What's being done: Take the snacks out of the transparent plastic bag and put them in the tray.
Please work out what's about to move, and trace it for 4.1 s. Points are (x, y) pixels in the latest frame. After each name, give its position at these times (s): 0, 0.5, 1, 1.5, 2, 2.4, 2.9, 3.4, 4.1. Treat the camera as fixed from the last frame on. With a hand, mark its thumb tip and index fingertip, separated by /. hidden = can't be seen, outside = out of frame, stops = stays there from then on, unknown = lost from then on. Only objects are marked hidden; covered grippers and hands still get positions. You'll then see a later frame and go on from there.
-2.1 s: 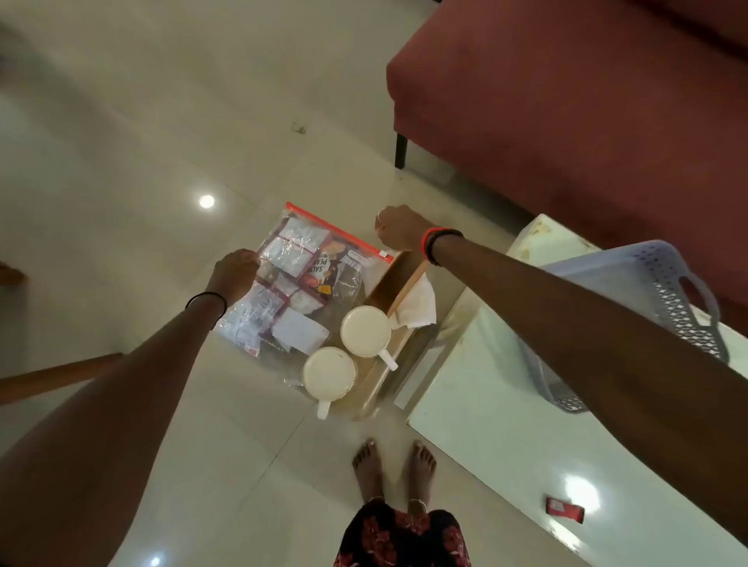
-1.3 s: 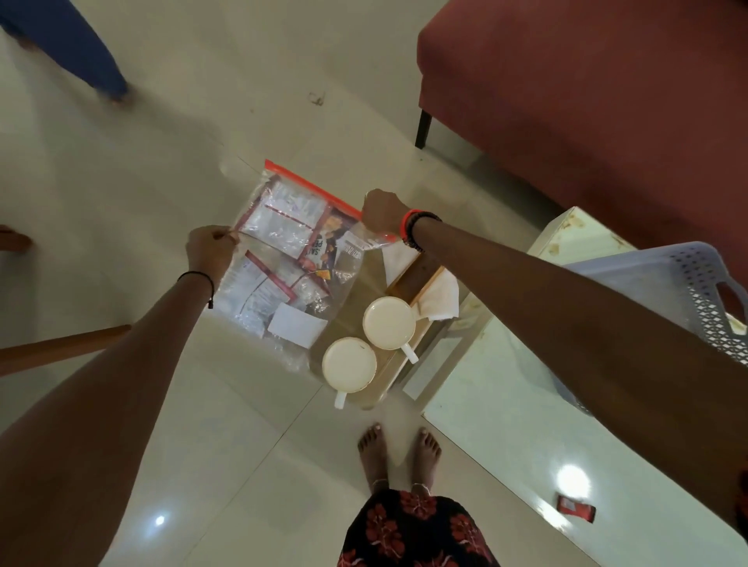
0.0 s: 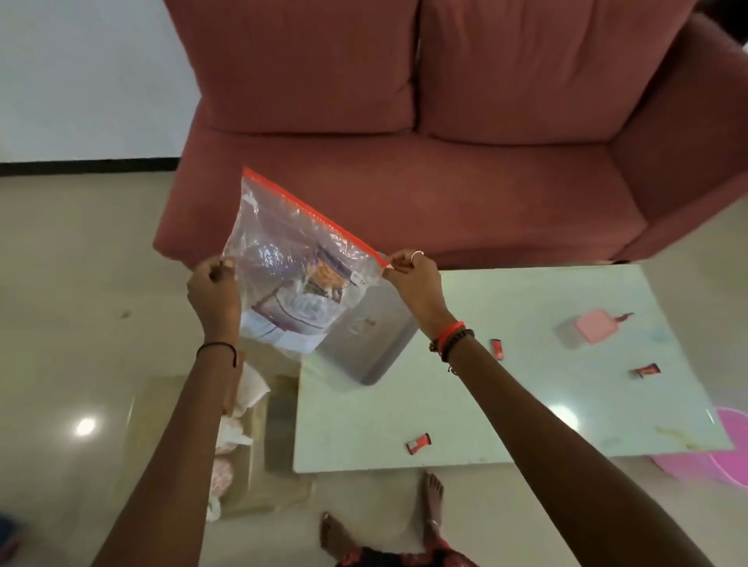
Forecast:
clear plastic bag with red zipper: (298, 267) (408, 296) (435, 315) (447, 336) (477, 315) (462, 317) (416, 328) (388, 320) (366, 323)
purple and orange snack packet: (327, 275) (433, 291) (461, 312) (477, 312) (491, 311) (482, 308) (422, 324) (396, 311) (373, 338)
left hand: (230, 262)/(230, 258) (355, 300)/(352, 304) (360, 310)/(351, 295) (483, 276)/(471, 273) (439, 327)/(429, 326) (424, 347)/(420, 340) (404, 305)/(398, 307) (380, 288)/(379, 292) (347, 283)/(345, 289)
right hand: (389, 269)/(390, 266) (480, 275)/(485, 274) (478, 280)/(472, 278) (493, 280)/(478, 281) (518, 255)/(505, 255) (493, 259)/(484, 260) (452, 268)/(446, 268) (399, 293)/(389, 293) (369, 312)/(360, 316)

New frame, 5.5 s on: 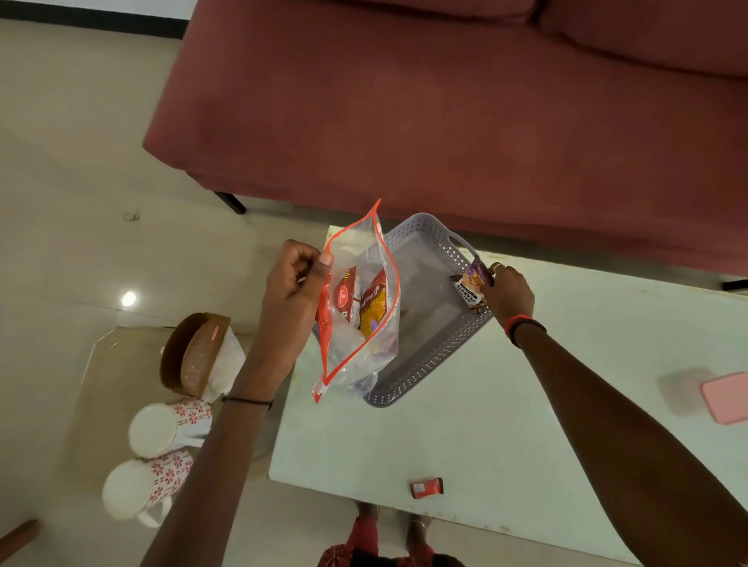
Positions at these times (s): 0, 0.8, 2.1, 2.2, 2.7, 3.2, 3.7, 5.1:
clear plastic bag with red zipper: (356, 306) (357, 334) (413, 447) (401, 436) (341, 371) (322, 314) (320, 277) (415, 372)
white, red and yellow snack packet: (373, 306) (373, 335) (392, 423) (394, 430) (376, 372) (451, 204) (439, 242) (444, 249)
white, red and yellow snack packet: (342, 297) (345, 325) hidden hidden hidden (323, 318) (322, 278) hidden
left hand: (325, 253)/(324, 266) (327, 282)/(326, 295) (388, 356)/(383, 364) (373, 345)/(367, 352) (322, 299)/(320, 317) (305, 254)/(301, 272) (302, 224)/(303, 236) (399, 301)/(396, 324)
right hand: (485, 283)/(491, 282) (473, 244)/(483, 244) (389, 387)/(389, 378) (389, 391)/(387, 380) (443, 312)/(405, 281) (473, 186)/(478, 182) (452, 225)/(454, 228) unknown

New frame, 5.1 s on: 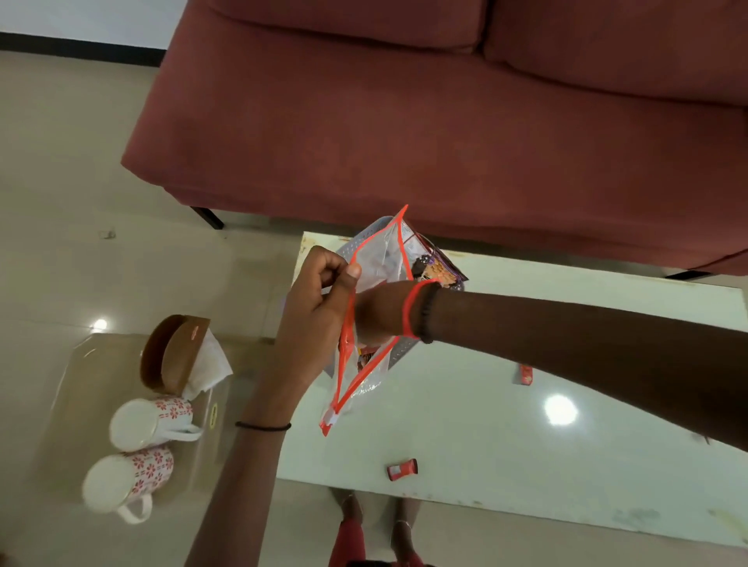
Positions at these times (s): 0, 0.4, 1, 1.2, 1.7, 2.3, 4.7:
clear plastic bag with red zipper: (368, 321) (412, 363) (386, 371) (356, 354) (311, 323) (289, 284) (415, 395)
white, red and yellow snack packet: hidden hidden (374, 365) (356, 346) (424, 186) (420, 285) (423, 284)
white snack packet with red edges: hidden hidden hidden hidden (318, 343) (292, 289) (396, 404)
left hand: (353, 265)/(351, 281) (388, 301)/(384, 318) (353, 303)/(350, 315) (315, 298)/(313, 315) (274, 276)/(271, 292) (259, 242)/(256, 253) (381, 328)/(372, 333)

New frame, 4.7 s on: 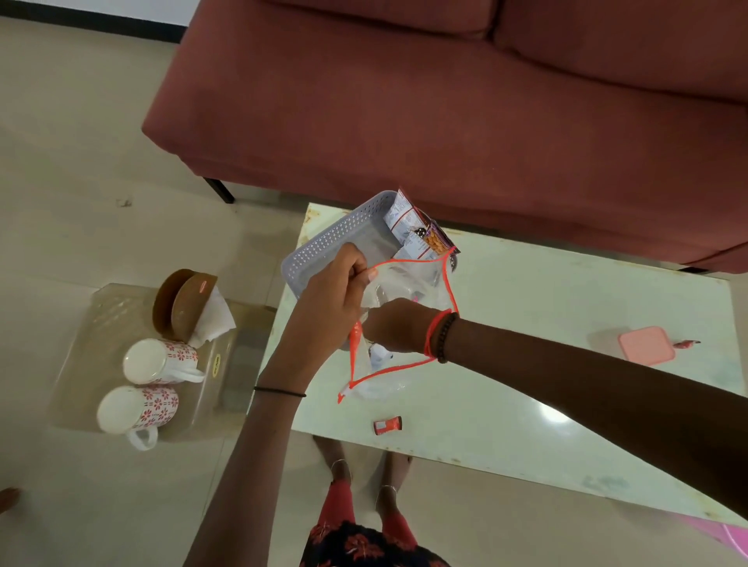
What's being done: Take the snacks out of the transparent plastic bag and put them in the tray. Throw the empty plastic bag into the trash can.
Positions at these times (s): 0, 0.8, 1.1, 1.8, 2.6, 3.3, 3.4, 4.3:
clear plastic bag with red zipper: (395, 327) (319, 304) (297, 281) (273, 235) (313, 262) (418, 356) (437, 357) (500, 514)
white snack packet with red edges: (381, 348) (327, 128) (382, 172) (387, 223) stops
left hand: (368, 266)/(360, 273) (285, 243)/(278, 252) (262, 225)/(257, 234) (252, 195)/(248, 198) (292, 200)/(289, 208) (433, 356)/(426, 306) (437, 343)/(438, 323) (515, 506)/(495, 447)
right hand: (381, 328)/(378, 327) (354, 91)/(338, 81) (391, 150)/(396, 152) (398, 200)/(396, 198) (342, 248)/(342, 238) (438, 331)/(421, 327) (446, 350)/(428, 341) (529, 535)/(564, 471)

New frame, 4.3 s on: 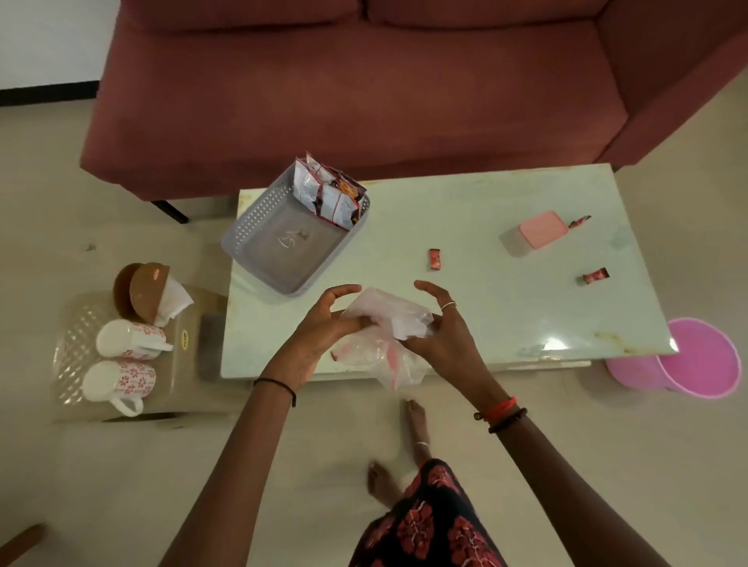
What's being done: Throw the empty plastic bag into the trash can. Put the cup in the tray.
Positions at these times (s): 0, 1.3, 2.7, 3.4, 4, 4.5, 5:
clear plastic bag with red zipper: (381, 334) (700, 341) (678, 359) (678, 359) hidden hidden hidden
left hand: (378, 315)/(366, 287) (680, 276)/(676, 277) (550, 282)/(540, 270) (293, 335)/(286, 323) (167, 348)/(154, 342) (131, 371)/(78, 376) (126, 371)/(91, 369)
right hand: (400, 339)/(418, 288) (726, 364)/(725, 349) (637, 303)/(639, 280) (376, 310)/(377, 285) (249, 299)/(249, 283) (137, 333)/(139, 309) (121, 353)/(97, 328)

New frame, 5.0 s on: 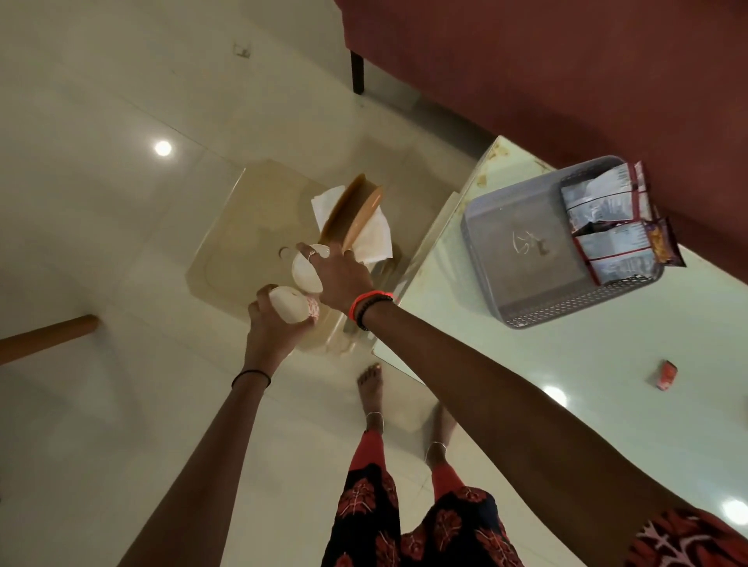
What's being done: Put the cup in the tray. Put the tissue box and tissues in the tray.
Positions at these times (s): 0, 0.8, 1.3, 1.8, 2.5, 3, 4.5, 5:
white mug with red flowers: (292, 306) (395, 293) (550, 225) (566, 213) stops
white mug with red flowers: (312, 269) (453, 279) (582, 265) (573, 265) (574, 254) (592, 258) (585, 261) (585, 261)
brown wooden tissue holder: (351, 214) (351, 214) (351, 214) (351, 214) (351, 214) (351, 214) (421, 201) (512, 250)
left hand: (318, 320)/(276, 287) (425, 316)/(391, 258) (558, 251)/(555, 192) (574, 236)/(574, 185) (597, 212)/(580, 175) (496, 168)/(484, 148) (408, 215)/(414, 184) (511, 239)/(535, 228)
right hand: (317, 291)/(304, 243) (458, 306)/(492, 254) (576, 276)/(630, 255) (574, 269)/(620, 256) (575, 249)/(623, 249) (585, 248)/(608, 248) (469, 202)/(462, 183) (532, 276)/(551, 262)

